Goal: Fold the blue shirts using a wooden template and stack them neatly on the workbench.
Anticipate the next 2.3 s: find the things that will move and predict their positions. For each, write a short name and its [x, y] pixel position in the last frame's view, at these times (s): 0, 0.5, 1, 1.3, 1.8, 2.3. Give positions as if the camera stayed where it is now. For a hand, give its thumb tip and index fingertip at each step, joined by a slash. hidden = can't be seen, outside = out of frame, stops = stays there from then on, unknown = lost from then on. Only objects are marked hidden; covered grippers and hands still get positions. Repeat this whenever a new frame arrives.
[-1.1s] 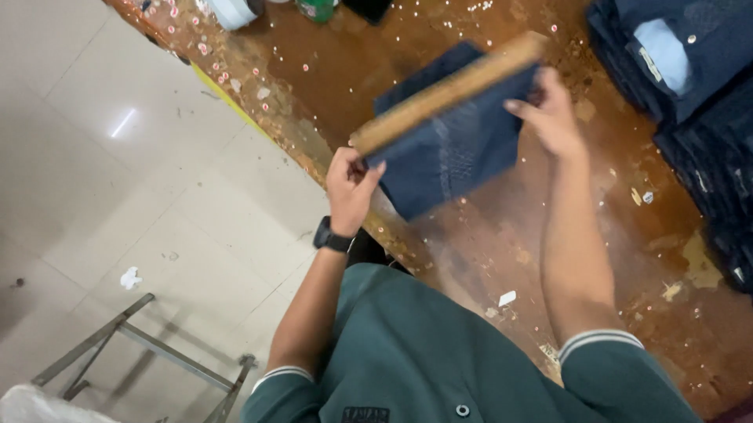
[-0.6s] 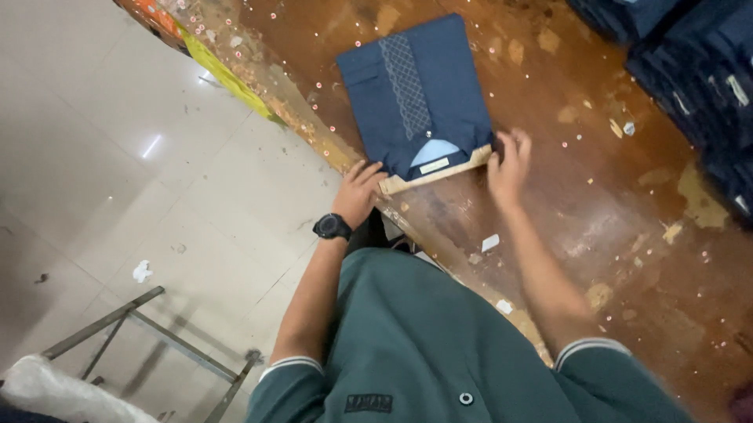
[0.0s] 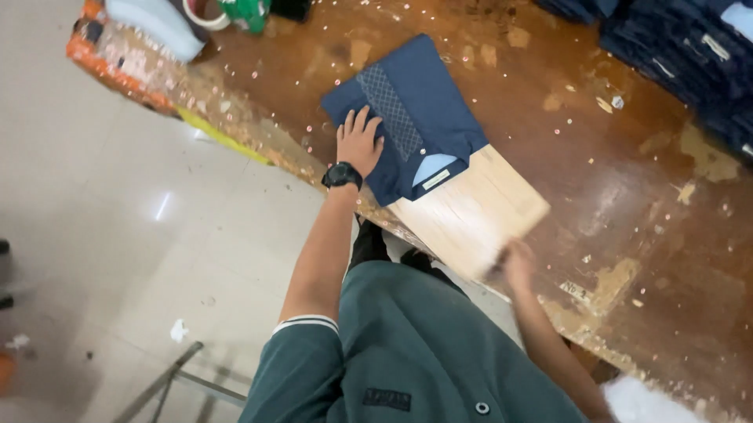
folded navy blue shirt: [406, 118] [398, 113] [414, 152] [529, 171] outside outside
wooden folding template board: [473, 214] [581, 188] [581, 188] [581, 188] [581, 188] [576, 192]
left hand: [379, 140]/[379, 120] [360, 161]/[339, 152] [378, 161]/[370, 147] [494, 157]/[495, 136] outside [583, 107]/[586, 87]
right hand: [510, 246]/[507, 246] [499, 143]/[526, 133] [453, 161]/[457, 157] [571, 187]/[612, 161] outside [564, 195]/[576, 188]

